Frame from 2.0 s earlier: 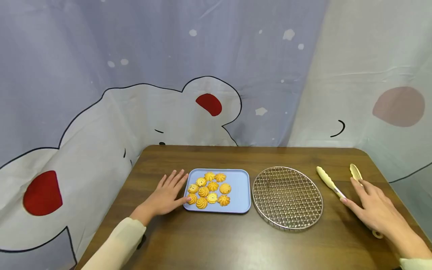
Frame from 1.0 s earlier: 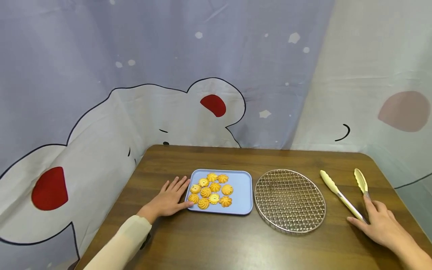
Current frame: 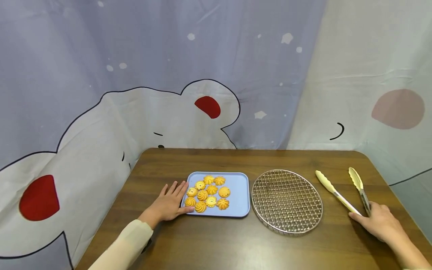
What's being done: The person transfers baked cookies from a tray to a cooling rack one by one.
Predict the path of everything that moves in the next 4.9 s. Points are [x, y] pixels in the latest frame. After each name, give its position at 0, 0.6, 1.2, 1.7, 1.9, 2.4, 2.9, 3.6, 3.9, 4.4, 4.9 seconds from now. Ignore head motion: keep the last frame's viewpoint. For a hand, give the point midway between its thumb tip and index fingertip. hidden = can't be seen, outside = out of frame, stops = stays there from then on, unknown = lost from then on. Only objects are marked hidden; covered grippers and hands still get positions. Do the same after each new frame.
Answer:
metal tongs with cream tips: [350, 198] [350, 191] [329, 191] [310, 193] [303, 194] [281, 195] [267, 196] [257, 196] [253, 195] stops
right hand: [354, 209] [354, 195] [331, 193] [313, 196] [306, 196] [286, 197] [272, 196] [262, 196] [258, 195] [255, 194] [255, 193]

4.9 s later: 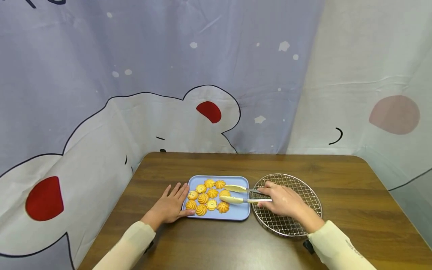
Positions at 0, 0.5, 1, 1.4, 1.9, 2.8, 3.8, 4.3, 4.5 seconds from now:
metal tongs with cream tips: [251, 197] [252, 195] [253, 192] [253, 191] [255, 190] [279, 191] [296, 190] stops
round golden ridged cookie: [225, 194] [229, 189] [230, 188] [230, 187] [230, 185] [252, 184] [270, 181] stops
right hand: [254, 196] [256, 196] [257, 193] [257, 191] [258, 190] [284, 193] [301, 193] stops

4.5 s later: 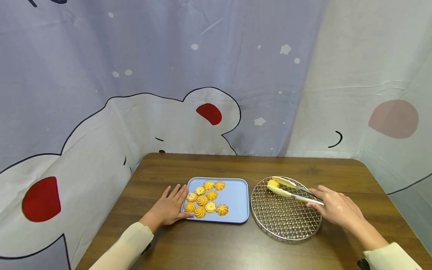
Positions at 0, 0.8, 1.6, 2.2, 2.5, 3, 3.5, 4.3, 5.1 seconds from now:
metal tongs with cream tips: [298, 194] [300, 192] [292, 192] [278, 197] [272, 199] [262, 204] [253, 208] [249, 210] [249, 210]
right hand: [304, 196] [306, 197] [299, 195] [284, 199] [278, 202] [268, 205] [260, 208] [254, 209] [254, 210]

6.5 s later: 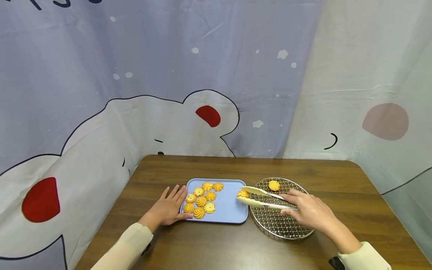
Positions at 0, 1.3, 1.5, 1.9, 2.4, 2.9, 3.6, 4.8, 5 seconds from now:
metal tongs with cream tips: [269, 200] [284, 196] [286, 195] [287, 196] [288, 194] [276, 195] [255, 195] [243, 192] [244, 190]
golden star-ridged cookie: [243, 195] [260, 188] [261, 188] [264, 187] [264, 189] [264, 189] [264, 189] hidden hidden
right hand: [276, 203] [291, 200] [292, 199] [294, 199] [295, 198] [282, 197] [261, 196] [246, 191] [246, 190]

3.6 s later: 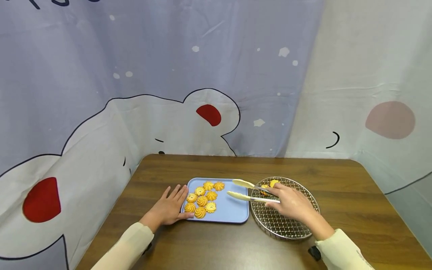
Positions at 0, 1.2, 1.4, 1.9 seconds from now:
metal tongs with cream tips: [257, 194] [245, 191] stops
right hand: [262, 196] [247, 191] stops

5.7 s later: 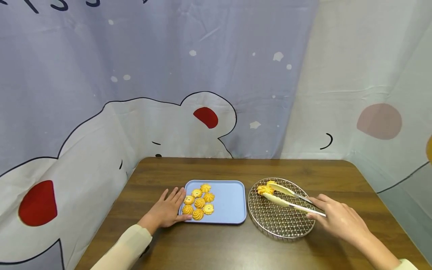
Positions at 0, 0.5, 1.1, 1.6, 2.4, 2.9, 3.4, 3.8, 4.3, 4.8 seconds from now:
metal tongs with cream tips: [295, 202] [305, 201] [310, 201] [313, 200] [312, 200] [309, 197] [290, 196] [276, 199] [258, 205] [246, 210]
golden star-ridged cookie: [267, 190] [278, 190] [283, 189] stops
right hand: [303, 207] [312, 207] [317, 207] [320, 206] [319, 205] [315, 202] [297, 200] [283, 202] [264, 206] [251, 209]

